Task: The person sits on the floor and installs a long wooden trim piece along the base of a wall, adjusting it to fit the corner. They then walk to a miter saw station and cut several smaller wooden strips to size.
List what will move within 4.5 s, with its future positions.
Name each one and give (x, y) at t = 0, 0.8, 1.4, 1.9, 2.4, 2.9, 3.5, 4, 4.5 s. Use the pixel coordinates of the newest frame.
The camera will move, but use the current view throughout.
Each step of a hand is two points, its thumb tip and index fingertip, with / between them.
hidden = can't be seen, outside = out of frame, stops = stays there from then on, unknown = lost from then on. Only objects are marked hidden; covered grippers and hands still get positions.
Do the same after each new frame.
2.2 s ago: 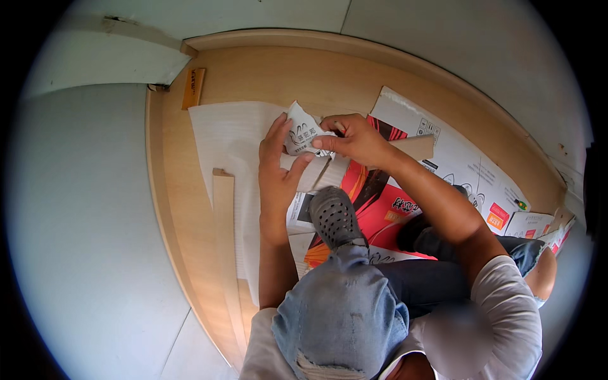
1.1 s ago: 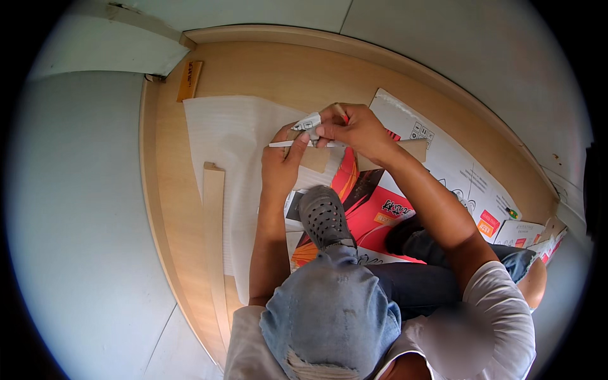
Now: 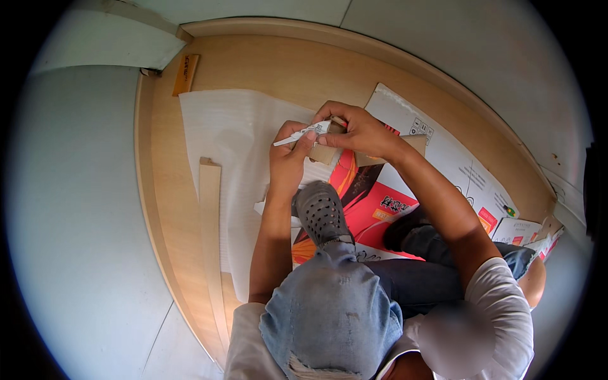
white printed cardboard scrap: (309, 134) (314, 126) (309, 122) (310, 128) (326, 132) (340, 121) (343, 117) (336, 124) (359, 132)
red pencil: (339, 122) (344, 113) (338, 116) (330, 136) (347, 126) (364, 116) (364, 113) (352, 123) (383, 116)
left hand: (311, 132)/(311, 134) (301, 127)/(293, 120) (304, 124)/(303, 119) (305, 131)/(305, 129) (326, 142)/(320, 116) (341, 126)/(338, 116) (346, 127)/(335, 108) (333, 125)/(331, 119) (358, 125)/(363, 130)
right hand: (328, 140)/(320, 127) (325, 133)/(325, 125) (324, 119)/(329, 111) (321, 136)/(320, 125) (329, 129)/(342, 146) (353, 113)/(351, 126) (352, 114)/(352, 122) (347, 131)/(350, 129) (368, 144)/(368, 134)

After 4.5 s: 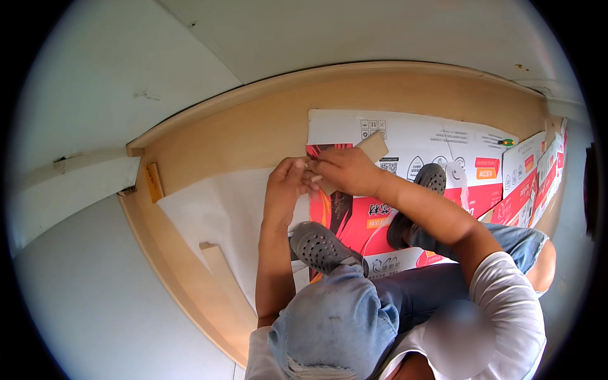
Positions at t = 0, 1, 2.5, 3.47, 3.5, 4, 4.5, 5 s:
white printed cardboard scrap: (309, 169) (365, 101) (310, 78) hidden hidden hidden hidden hidden
red pencil: (322, 143) (372, 99) (334, 75) hidden hidden hidden hidden (399, 82)
long wooden baseboard: (313, 75) (320, 77) (306, 100) (304, 69) (302, 69) (317, 71) (352, 72) (445, 63)
left hand: (304, 163)/(312, 163) (278, 92)/(279, 83) (284, 109)/(285, 101) (266, 87)/(212, 93) (266, 85)/(211, 93) (242, 90)/(207, 93) (237, 89)/(201, 89) (237, 99)/(195, 105)
right hand: (323, 177)/(318, 167) (371, 105)/(371, 95) (344, 75)/(327, 69) (394, 61)/(400, 59) (393, 61)/(400, 60) (399, 64)/(400, 56) (460, 69)/(457, 68) (396, 80)/(394, 78)

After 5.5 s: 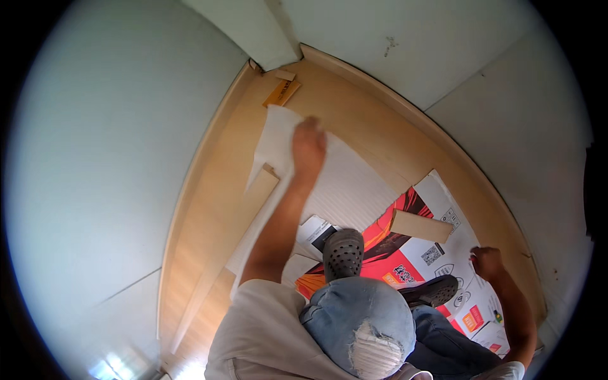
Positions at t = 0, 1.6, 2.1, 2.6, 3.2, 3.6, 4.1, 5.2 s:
left hand: (323, 131)/(317, 119) (391, 176)/(384, 147) (465, 237)/(464, 200) unknown
right hand: (473, 260)/(473, 253) (453, 228)/(452, 227) (523, 240)/(518, 240) unknown

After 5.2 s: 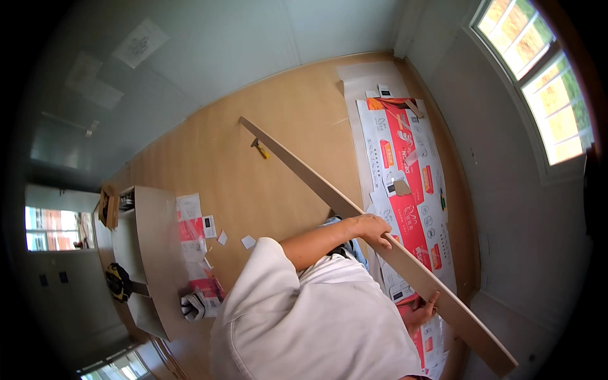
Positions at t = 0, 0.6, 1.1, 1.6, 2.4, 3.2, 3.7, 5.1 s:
long wooden trim strip: (371, 230) (351, 193) (352, 213) (343, 229) (275, 208) (310, 255) (325, 306) outside
left hand: (389, 252)/(384, 237) (366, 204)/(368, 199) (388, 223)/(375, 214) (382, 233)/(367, 225) (322, 181)/(307, 179) (316, 243)/(314, 252) (325, 307)/(338, 306) outside
right hand: (436, 293)/(429, 291) (453, 243)/(450, 242) (427, 212)/(429, 206) (408, 216)/(411, 210) (333, 160)/(335, 151) (313, 144)/(307, 138) (249, 258)/(242, 261) (233, 363)/(233, 359)

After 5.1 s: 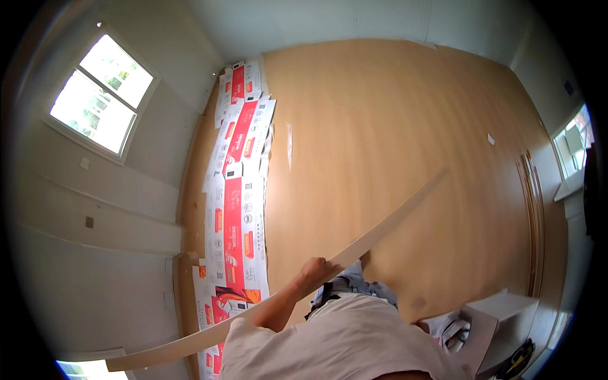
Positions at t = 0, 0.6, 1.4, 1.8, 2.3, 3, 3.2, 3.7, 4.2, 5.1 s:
long wooden trim strip: (328, 269) (383, 155) (410, 83) (423, 74) (431, 61) (448, 42) (450, 44) (456, 48) (443, 45) (421, 74)
left hand: (339, 265)/(324, 269) (375, 157)/(363, 165) (403, 78)/(401, 83) (407, 64)/(403, 68) (420, 51)/(415, 54) (446, 41)/(445, 40) (449, 44)/(449, 42) (453, 47)/(453, 47) (441, 44)/(440, 44) (451, 51)/(449, 52)
right hand: (411, 320)/(407, 327) (429, 224)/(427, 227) (455, 155)/(453, 156) (452, 131)/(452, 133) (479, 86)/(478, 88) (470, 77)/(468, 78) (474, 77)/(473, 79) (493, 67)/(493, 67) (481, 55)/(481, 57) (488, 73)/(487, 74)

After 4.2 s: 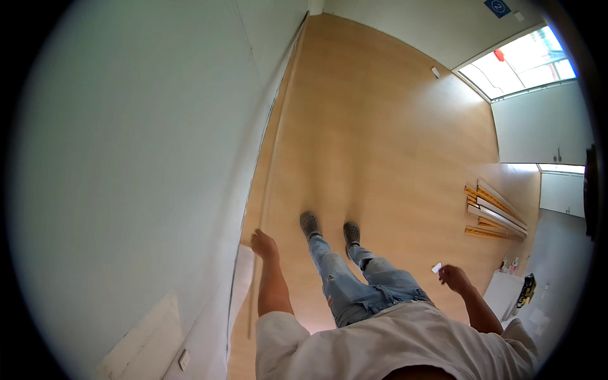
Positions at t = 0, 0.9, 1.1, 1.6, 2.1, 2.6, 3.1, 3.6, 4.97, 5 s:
long wooden trim strip: (263, 218) (253, 201) (253, 201) (253, 201) (253, 201) (253, 201) (253, 201) hidden hidden hidden
left hand: (265, 234)/(261, 232) (325, 258)/(323, 257) (335, 252)/(333, 255) (347, 223)/(343, 226) (442, 163)/(438, 163) (528, 220)/(525, 219) (504, 244)/(501, 243) (508, 206)/(505, 204) (490, 176)/(489, 175) (490, 175)/(489, 174)
right hand: (441, 272)/(440, 273) (446, 236)/(443, 236) (456, 225)/(453, 226) (433, 277)/(428, 279) (427, 267)/(423, 267) (456, 248)/(448, 247) (475, 246)/(468, 245) (485, 241)/(483, 239) (467, 204)/(463, 210) (467, 204)/(463, 210)

